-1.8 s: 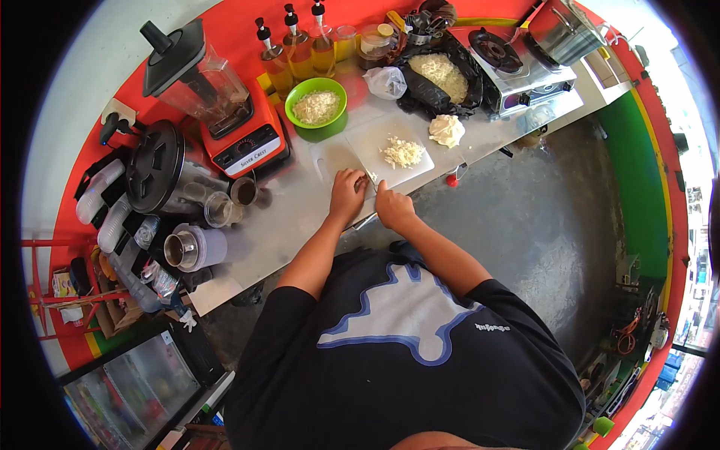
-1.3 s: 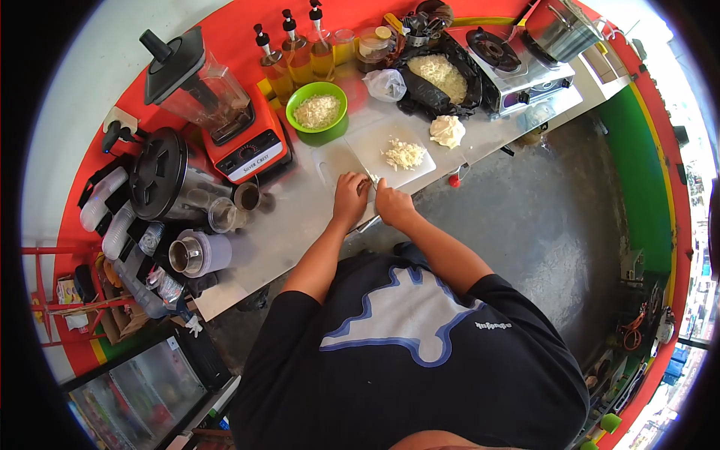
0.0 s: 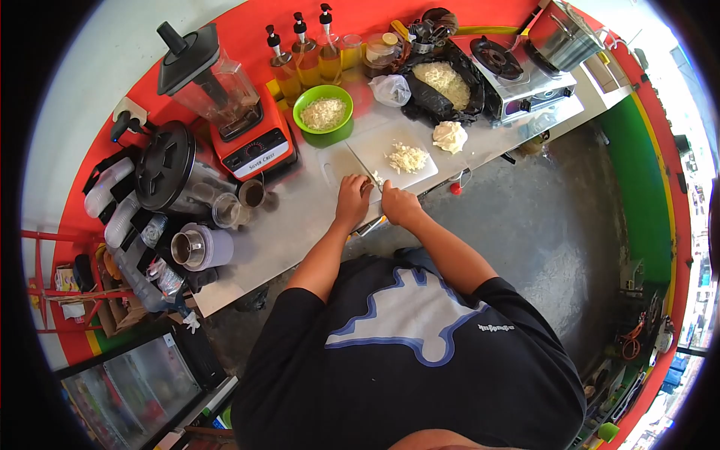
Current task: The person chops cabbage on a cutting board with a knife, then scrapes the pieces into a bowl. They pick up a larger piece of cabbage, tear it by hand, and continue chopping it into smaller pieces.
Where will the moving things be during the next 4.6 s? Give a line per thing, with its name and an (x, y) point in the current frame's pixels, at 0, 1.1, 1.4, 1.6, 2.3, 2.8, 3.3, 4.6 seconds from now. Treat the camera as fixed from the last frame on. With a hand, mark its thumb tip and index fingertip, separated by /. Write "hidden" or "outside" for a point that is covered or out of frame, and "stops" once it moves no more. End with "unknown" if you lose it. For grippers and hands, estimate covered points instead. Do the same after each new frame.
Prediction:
kitchen knife: (367, 171) (391, 162) (379, 167) (375, 169) (375, 175) (372, 173) stops
right hand: (389, 202)/(392, 191) (399, 186)/(412, 187) (391, 192)/(401, 191) (389, 194)/(399, 194) (387, 204)/(396, 198) (388, 204)/(394, 199) stops

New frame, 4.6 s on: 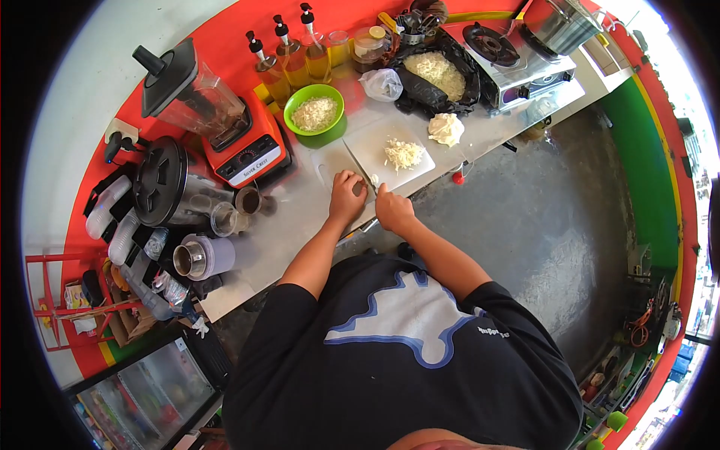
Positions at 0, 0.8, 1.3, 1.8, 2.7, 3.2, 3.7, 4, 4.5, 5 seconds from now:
kitchen knife: (362, 169) (361, 173) (356, 168) (363, 181) (429, 137) (428, 122) (388, 102) (366, 99) (363, 98) (349, 93)
white cutting board: (374, 159) (374, 159) (374, 159) (373, 168) (368, 174) (374, 179) (344, 170) (338, 159) (340, 151) (324, 151)
pile of chopped cabbage: (403, 154) (403, 154) (403, 154) (403, 154) (401, 162) (401, 151) (360, 126) (344, 113) (328, 117) (319, 114)
left hand: (365, 184)/(363, 180) (362, 186)/(361, 184) (360, 186)/(359, 184) (331, 190)/(319, 180) (325, 184)/(330, 193) (332, 206)/(347, 207) (338, 211)/(335, 205) (340, 201)/(335, 196) (351, 184)/(347, 183) (333, 178)/(328, 178)
right hand: (384, 201)/(387, 194) (380, 204)/(384, 197) (371, 198)/(382, 193) (382, 207)/(390, 200) (436, 162)/(443, 161) (439, 147)/(440, 150) (416, 115)/(420, 114) (397, 101)/(396, 97) (383, 90)/(377, 89) (368, 84)/(365, 82)

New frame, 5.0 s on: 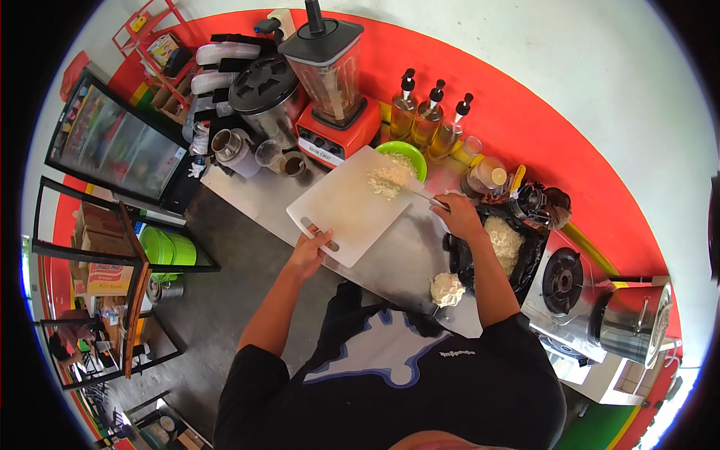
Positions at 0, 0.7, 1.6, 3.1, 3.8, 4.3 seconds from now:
kitchen knife: (417, 193) (406, 204) (414, 195) (403, 227) (401, 281) (411, 270)
white cutting board: (352, 205) (355, 203) (354, 203) (325, 221) (368, 254) (379, 248)
left hand: (331, 226)/(333, 221) (335, 221)/(334, 216) (333, 220)/(332, 214) (295, 230)/(301, 224) (341, 241)/(345, 241) (344, 234)/(346, 225)
right hand: (434, 204)/(437, 200) (422, 214)/(423, 209) (426, 206)/(427, 203) (406, 242)/(415, 238) (392, 311)/(406, 305) (397, 294)/(414, 289)

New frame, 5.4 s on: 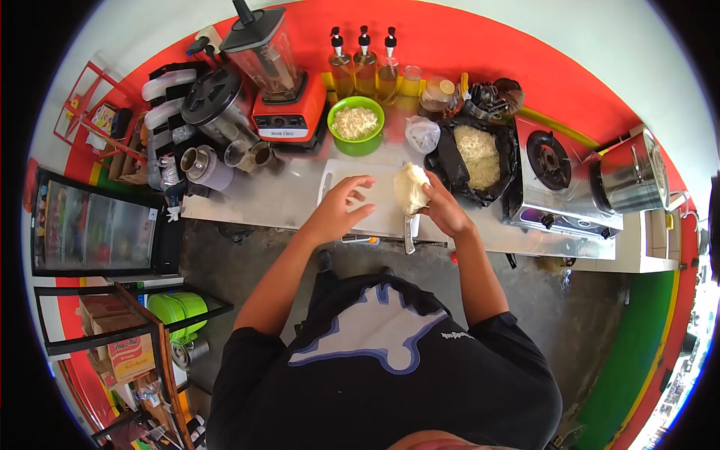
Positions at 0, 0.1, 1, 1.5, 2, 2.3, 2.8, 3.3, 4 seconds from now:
head of pale cabbage: (411, 188) (397, 181) (346, 143) (333, 140) (302, 154) (278, 163) (268, 168) (298, 177) (319, 176)
left hand: (372, 207)/(371, 180) (383, 205)/(377, 167) (335, 170)/(327, 131) (320, 151)/(317, 128) (295, 149)/(291, 143) (272, 156)/(271, 145) (259, 152)/(259, 153) (290, 178)/(283, 165) (307, 176)/(303, 174)
right hand: (424, 181)/(417, 167) (411, 175)/(403, 158) (349, 160)/(361, 113) (329, 166)/(343, 110) (300, 184)/(299, 122) (285, 195)/(281, 131) (274, 201)/(270, 137) (309, 205)/(290, 146) (328, 205)/(311, 141)

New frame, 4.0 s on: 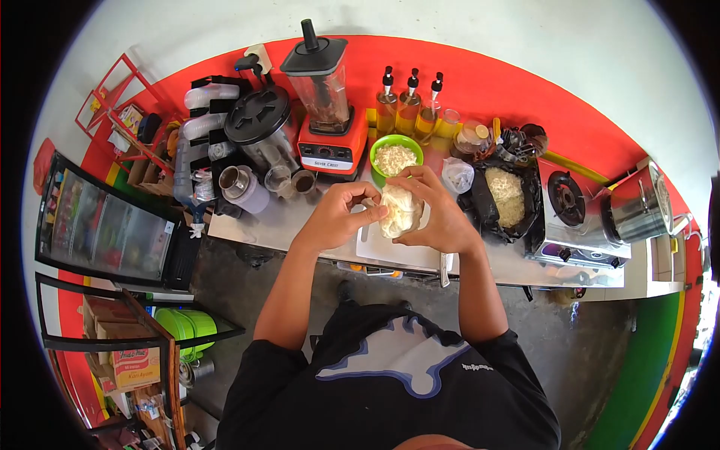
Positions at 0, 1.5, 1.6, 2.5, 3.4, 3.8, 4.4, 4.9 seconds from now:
head of pale cabbage: (398, 210) (344, 183) (343, 183) (337, 186) (370, 168) (381, 169) (364, 163) (367, 166)
torn cabbage leaves: hidden (312, 185) (310, 185) (292, 189) (321, 175) (335, 178) (318, 173) (322, 169)
left hand: (387, 210)/(379, 207) (342, 199)/(336, 175) (338, 197)/(332, 175) (325, 198)/(315, 176) (354, 177)/(339, 161) (364, 180)/(353, 163) (350, 173)/(342, 158) (351, 165)/(346, 155)
right hand: (403, 238)/(392, 178) (340, 189)/(345, 164) (340, 188)/(347, 161) (337, 189)/(343, 160) (365, 183)/(384, 139) (373, 195)/(391, 140) (354, 191)/(373, 131) (360, 191)/(379, 134)

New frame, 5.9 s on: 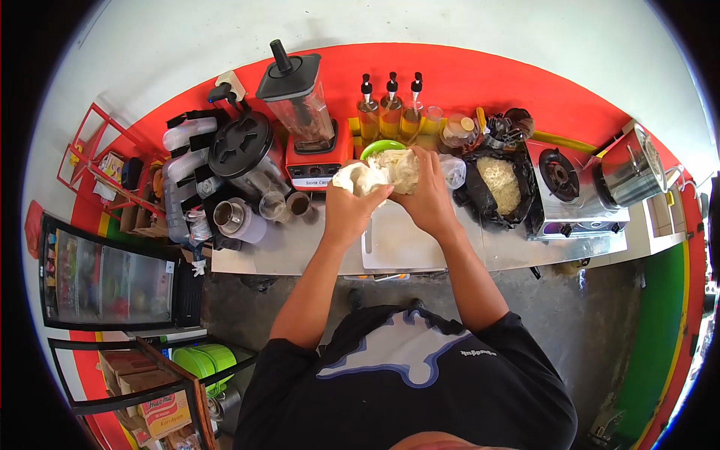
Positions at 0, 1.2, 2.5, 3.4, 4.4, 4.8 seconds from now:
kitchen knife: (433, 216) (433, 216) (466, 235) (444, 234) (433, 242) (431, 239)
head of pale cabbage: (397, 171) (492, 242) stops
torn cabbage leaves: (360, 179) (453, 231) (410, 240) (416, 233) stops
left hand: (390, 186)/(376, 172) (466, 227)/(461, 222) (416, 232)/(409, 227) (418, 240)/(414, 232) (411, 245)/(407, 235) (410, 246)/(406, 233)
right hand: (387, 190)/(413, 144) (482, 248)/(504, 229) (446, 260)/(458, 246) (444, 257)/(450, 254) (435, 261)/(439, 258) (431, 256)/(438, 253)

